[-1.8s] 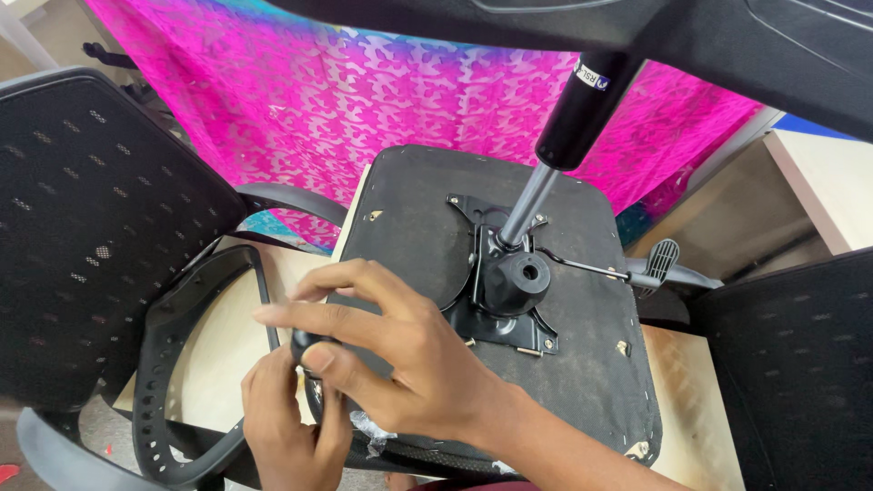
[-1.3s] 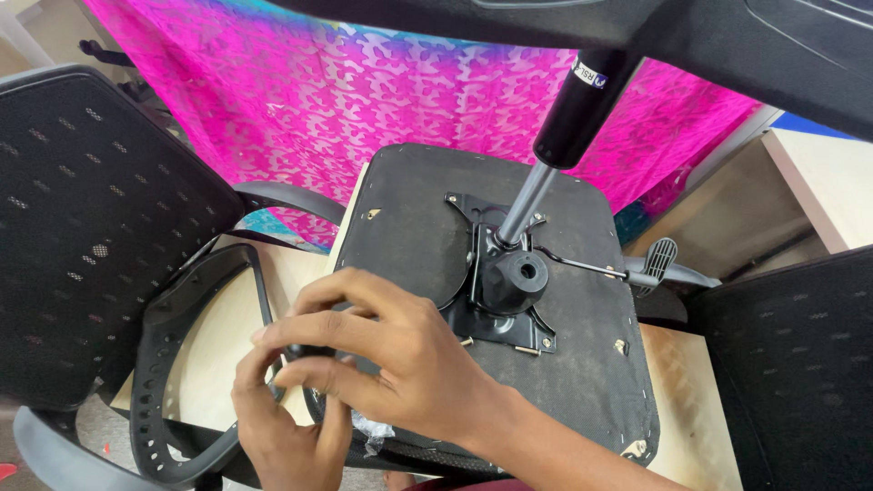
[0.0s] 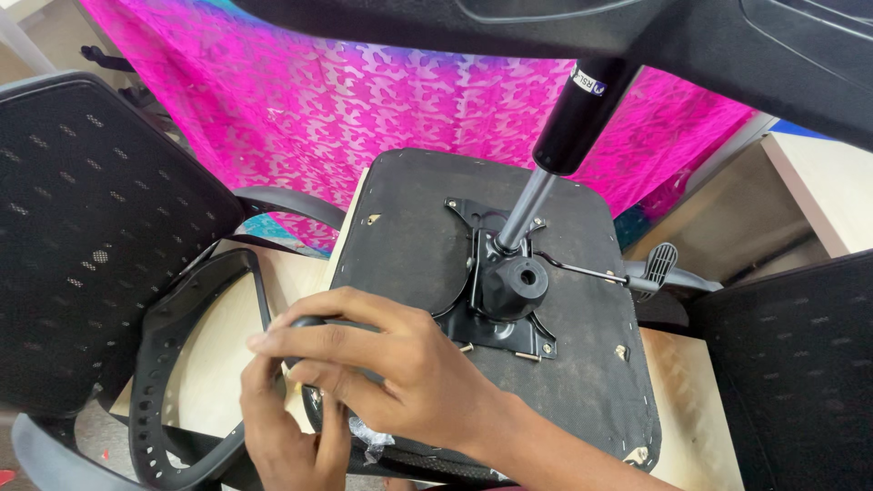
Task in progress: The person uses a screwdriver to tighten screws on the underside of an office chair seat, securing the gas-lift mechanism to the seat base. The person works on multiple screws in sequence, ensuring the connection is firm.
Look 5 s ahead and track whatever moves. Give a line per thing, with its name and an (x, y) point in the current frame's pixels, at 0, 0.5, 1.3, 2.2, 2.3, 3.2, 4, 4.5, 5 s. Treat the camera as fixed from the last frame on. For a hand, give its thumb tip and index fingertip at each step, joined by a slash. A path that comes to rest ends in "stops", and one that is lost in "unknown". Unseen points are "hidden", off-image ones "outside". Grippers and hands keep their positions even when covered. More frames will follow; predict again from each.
black-handled screwdriver: (306, 341) (309, 361) (296, 356) (312, 342) (315, 338) (338, 318) (317, 327) (334, 329) (332, 320)
left hand: (335, 383)/(278, 347) (335, 384)/(311, 348) (324, 377)/(288, 343) (337, 368)/(312, 340) (337, 363)/(314, 331) (343, 354)/(316, 330) (336, 352)/(315, 328) (345, 363)/(313, 336) (339, 355)/(322, 329)
right hand: (301, 375)/(265, 342) (301, 392)/(272, 333) (307, 364)/(270, 325) (324, 340)/(290, 297) (341, 339)/(305, 291) (326, 327)/(314, 278) (328, 324)/(298, 273) (321, 345)/(305, 290) (343, 317)/(320, 268)

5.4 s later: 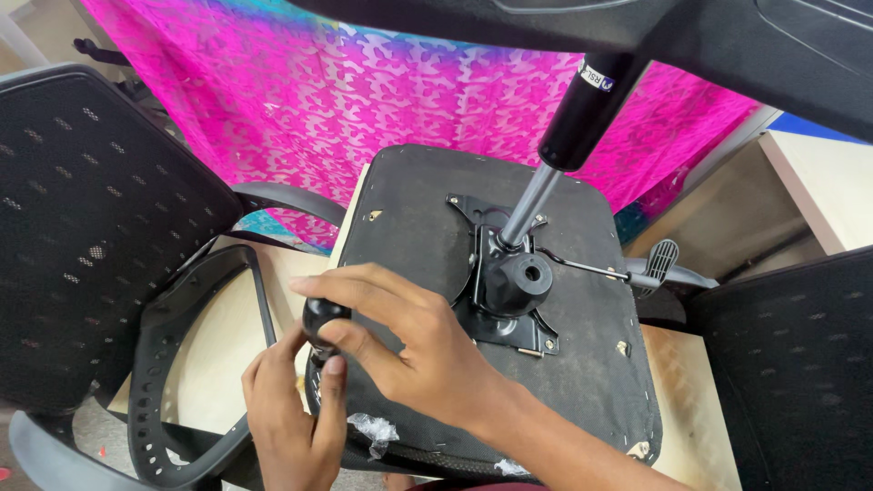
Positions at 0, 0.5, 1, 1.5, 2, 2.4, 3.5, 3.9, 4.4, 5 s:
black-handled screwdriver: (322, 327) (330, 326) (329, 328) (330, 335) (326, 333) (334, 334) (317, 339) (320, 340) (311, 354) (424, 240)
left hand: (338, 361)/(310, 327) (339, 364)/(310, 336) (350, 372)/(297, 323) (342, 363)/(318, 333) (350, 370)/(303, 332) (347, 363)/(312, 332) (338, 362)/(318, 338) (348, 365)/(296, 338) (336, 371)/(299, 351) (412, 352)/(377, 341)
right hand: (324, 333)/(303, 285) (319, 343)/(302, 286) (319, 332)/(307, 290) (323, 335)/(305, 297) (313, 350)/(299, 294) (320, 346)/(310, 299) (337, 336)/(301, 285) (297, 363)/(297, 319) (308, 369)/(293, 327) (426, 246)/(448, 186)

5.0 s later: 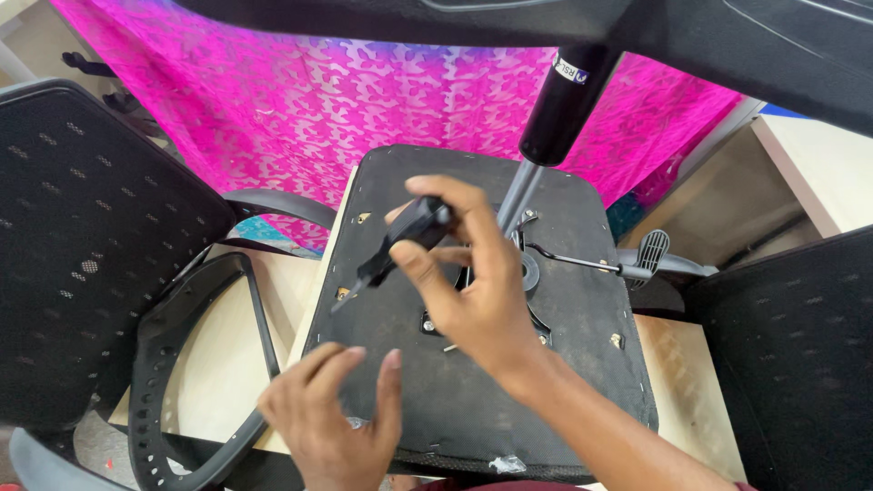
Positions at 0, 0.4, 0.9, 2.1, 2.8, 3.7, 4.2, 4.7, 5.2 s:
black-handled screwdriver: (396, 248) (452, 228) (460, 227) (460, 228) (389, 222) (365, 221) (352, 228) (346, 242) (332, 236)
silver screw: (450, 348) (479, 355) (506, 362) (358, 285) (341, 284) (342, 291) stops
left hand: (396, 359)/(359, 350) (486, 382)/(482, 361) (495, 363)/(492, 354) (355, 288)/(347, 279) (340, 295)/(334, 284) (348, 296)/(338, 289) (345, 293)/(336, 284) (349, 295)/(339, 288) (348, 301)/(340, 282)
right hand: (397, 254)/(417, 193) (464, 216)/(486, 182) (472, 220)/(494, 189) (471, 218)/(494, 187) (391, 209)/(406, 167) (349, 208)/(362, 152) (352, 198)/(343, 153) (327, 230)/(318, 188) (323, 206)/(297, 162)

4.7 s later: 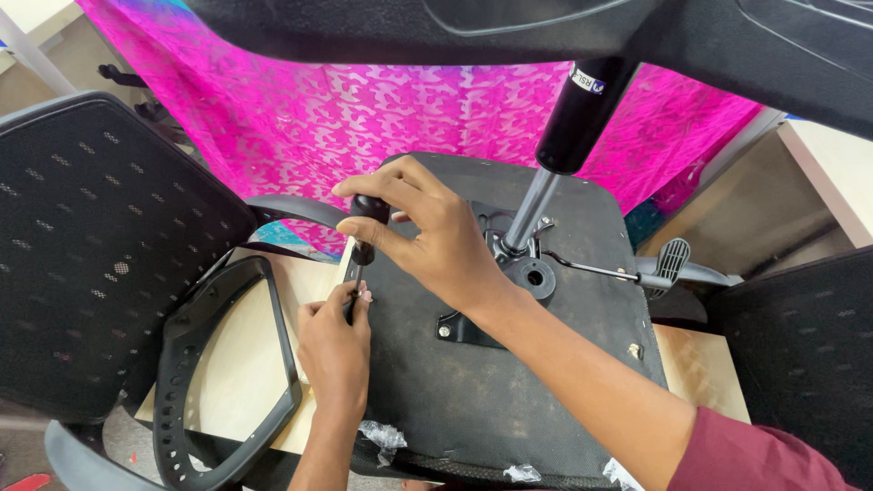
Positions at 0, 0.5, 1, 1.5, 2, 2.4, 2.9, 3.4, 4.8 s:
black-handled screwdriver: (364, 243) (352, 236) (362, 243) (356, 244) (367, 238) (368, 227) (378, 238) (366, 232) (372, 227)
left hand: (364, 294)/(354, 287) (363, 300)/(355, 282) (372, 305)/(353, 281) (385, 268)/(334, 246) (378, 246)/(354, 225) (380, 244)/(363, 217) (388, 250)/(360, 232) (378, 255)/(358, 230) (375, 247)/(359, 222)
right hand: (346, 230)/(338, 189) (344, 207)/(320, 164) (338, 222)/(328, 190) (331, 225)/(322, 188) (357, 210)/(339, 176) (373, 205)/(358, 156) (365, 227)/(358, 185) (385, 224)/(363, 176) (373, 212)/(361, 156)

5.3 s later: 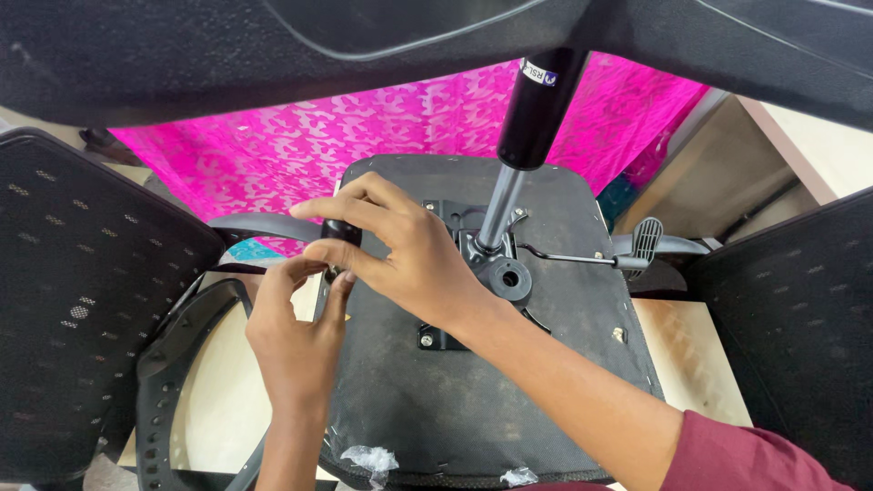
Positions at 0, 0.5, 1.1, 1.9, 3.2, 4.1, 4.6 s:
black-handled screwdriver: (337, 252) (312, 257) (329, 259) (323, 253) (327, 254) (327, 263) (327, 254)
right hand: (311, 253)/(289, 203) (307, 247)/(276, 213) (302, 268)/(283, 218) (314, 241)/(283, 185) (328, 246)/(298, 189) (307, 270)/(283, 220) (325, 244)/(295, 192)

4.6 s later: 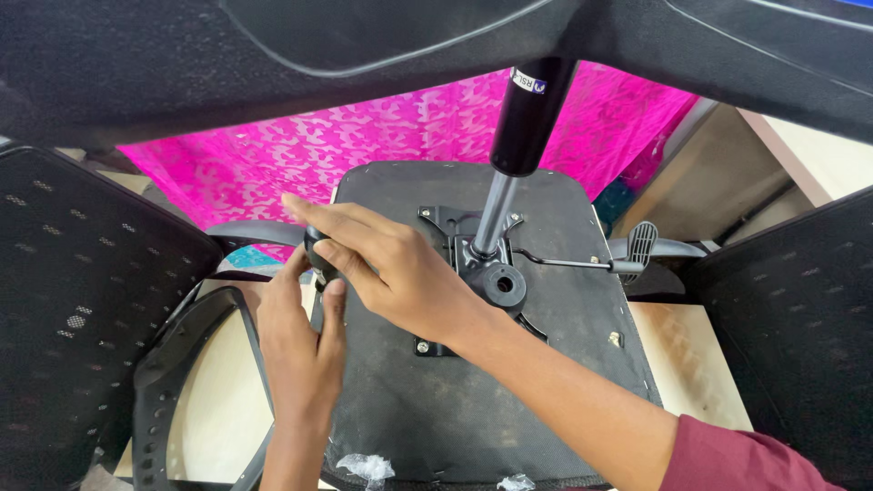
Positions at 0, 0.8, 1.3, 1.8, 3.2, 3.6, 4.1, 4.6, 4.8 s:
left hand: (340, 280)/(304, 249) (341, 276)/(298, 253) (341, 272)/(308, 237) (342, 277)/(300, 249) (348, 278)/(299, 245) (343, 280)/(299, 249) (336, 274)/(318, 245) (337, 284)/(300, 255) (344, 288)/(286, 234)
right hand: (314, 252)/(284, 201) (314, 273)/(290, 226) (317, 262)/(295, 211) (307, 266)/(287, 225) (315, 271)/(296, 230) (321, 282)/(304, 240) (320, 253)/(295, 197) (318, 278)/(299, 231) (311, 261)/(282, 208)

